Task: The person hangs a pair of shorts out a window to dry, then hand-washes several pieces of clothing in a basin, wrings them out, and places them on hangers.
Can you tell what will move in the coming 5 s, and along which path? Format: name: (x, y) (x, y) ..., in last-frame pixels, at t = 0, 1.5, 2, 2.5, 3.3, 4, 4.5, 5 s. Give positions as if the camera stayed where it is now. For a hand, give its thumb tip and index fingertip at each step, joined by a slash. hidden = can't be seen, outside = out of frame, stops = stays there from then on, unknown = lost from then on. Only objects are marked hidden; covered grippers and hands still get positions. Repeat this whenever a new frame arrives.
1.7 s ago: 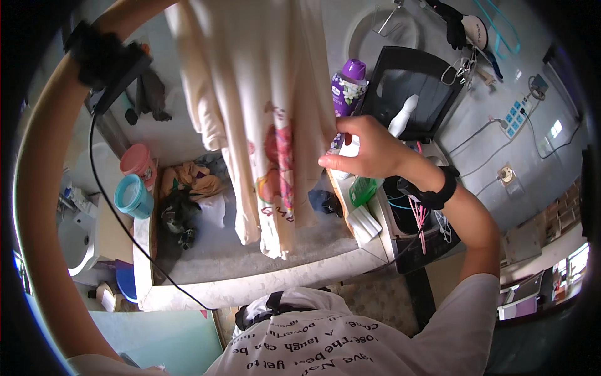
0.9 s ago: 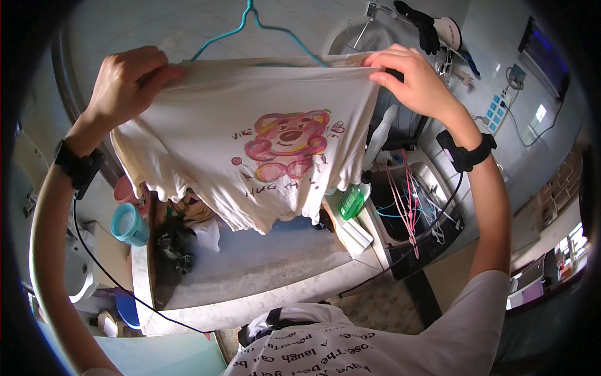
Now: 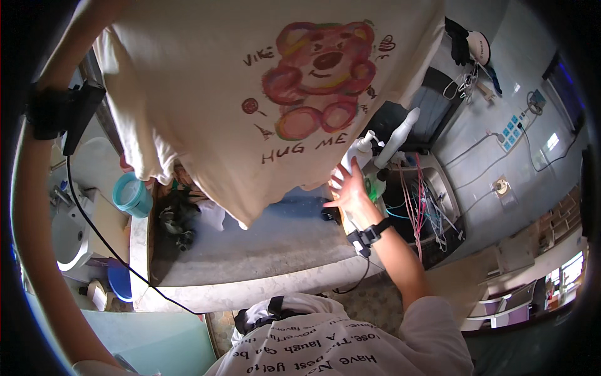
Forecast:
white T-shirt with pink bear print: hidden (261, 123) (270, 122) (349, 115) (445, 339) (436, 354) (433, 370) (418, 365)
teal clothes hanger: hidden (272, 28) (277, 17) outside (480, 322) (457, 364) (461, 375) (455, 375)
right hand: (357, 157)/(337, 162) (310, 173)/(294, 167) (303, 177)/(296, 177) (380, 210)/(351, 204) (479, 369)/(480, 358) outside outside (439, 362)/(446, 363)

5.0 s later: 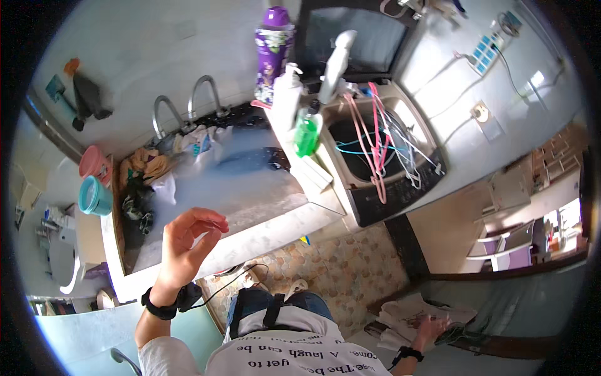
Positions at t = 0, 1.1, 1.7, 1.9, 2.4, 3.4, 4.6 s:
white garment with blue trim: (202, 146) (202, 146) (203, 150) (193, 152) (212, 171) (218, 166) (170, 95)
left hand: (218, 234)/(222, 223) (128, 205)/(131, 197) (161, 181)/(164, 176) (174, 175)/(176, 171) (222, 170)/(214, 161) (182, 138)/(184, 141) (89, 81)/(95, 80)
right hand: (433, 316)/(442, 317) (220, 149)/(216, 146) (222, 160)/(222, 156) (208, 152)/(212, 148) (215, 143)/(204, 133) (289, 119)/(288, 115) outside

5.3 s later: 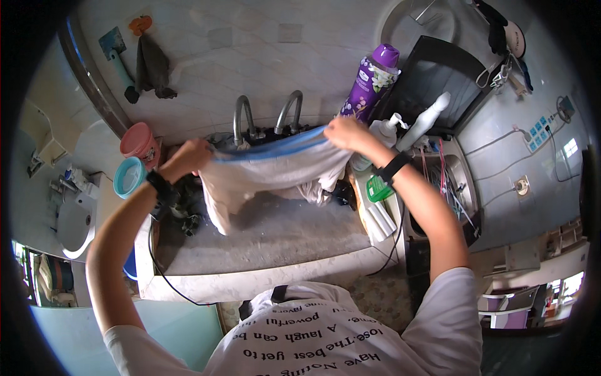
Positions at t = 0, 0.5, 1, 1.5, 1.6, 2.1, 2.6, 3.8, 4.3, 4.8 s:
white garment with blue trim: (268, 174) (276, 188) (272, 184) (277, 171) (268, 168) (289, 115) (278, 159) (276, 197) (280, 180) (311, 180)
left hand: (209, 156)/(211, 155) (249, 211)/(256, 193) (241, 202)/(251, 190) (214, 160)/(213, 162) (197, 148)/(199, 151) (163, 37)/(177, 33) (208, 123)/(210, 122) (239, 193)/(242, 191) (226, 150)/(230, 145) (295, 85)/(301, 87)
right hand: (329, 131)/(334, 137) (293, 202)/(284, 187) (301, 186)/(294, 180) (334, 138)/(335, 135) (330, 131)/(330, 131) (382, 38)/(385, 43) (335, 104)/(337, 107) (311, 173)/(310, 174) (322, 138)/(320, 136) (308, 79)/(310, 64)

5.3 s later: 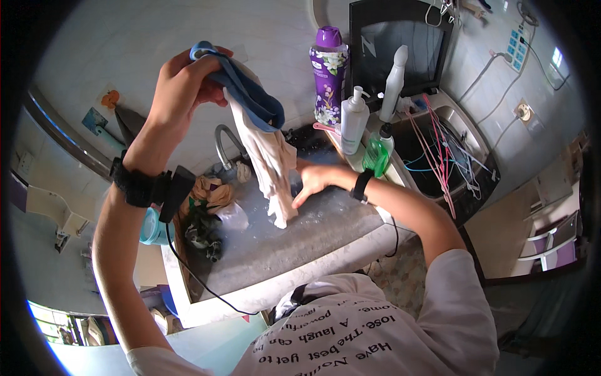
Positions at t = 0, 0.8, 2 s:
white garment with blue trim: (263, 146) (272, 171) (300, 187)
left hand: (213, 57)/(230, 55) (225, 215)/(229, 217) (265, 188)/(294, 182)
right hand: (296, 207)/(276, 162) (294, 153)/(287, 147) (321, 157)/(305, 161)

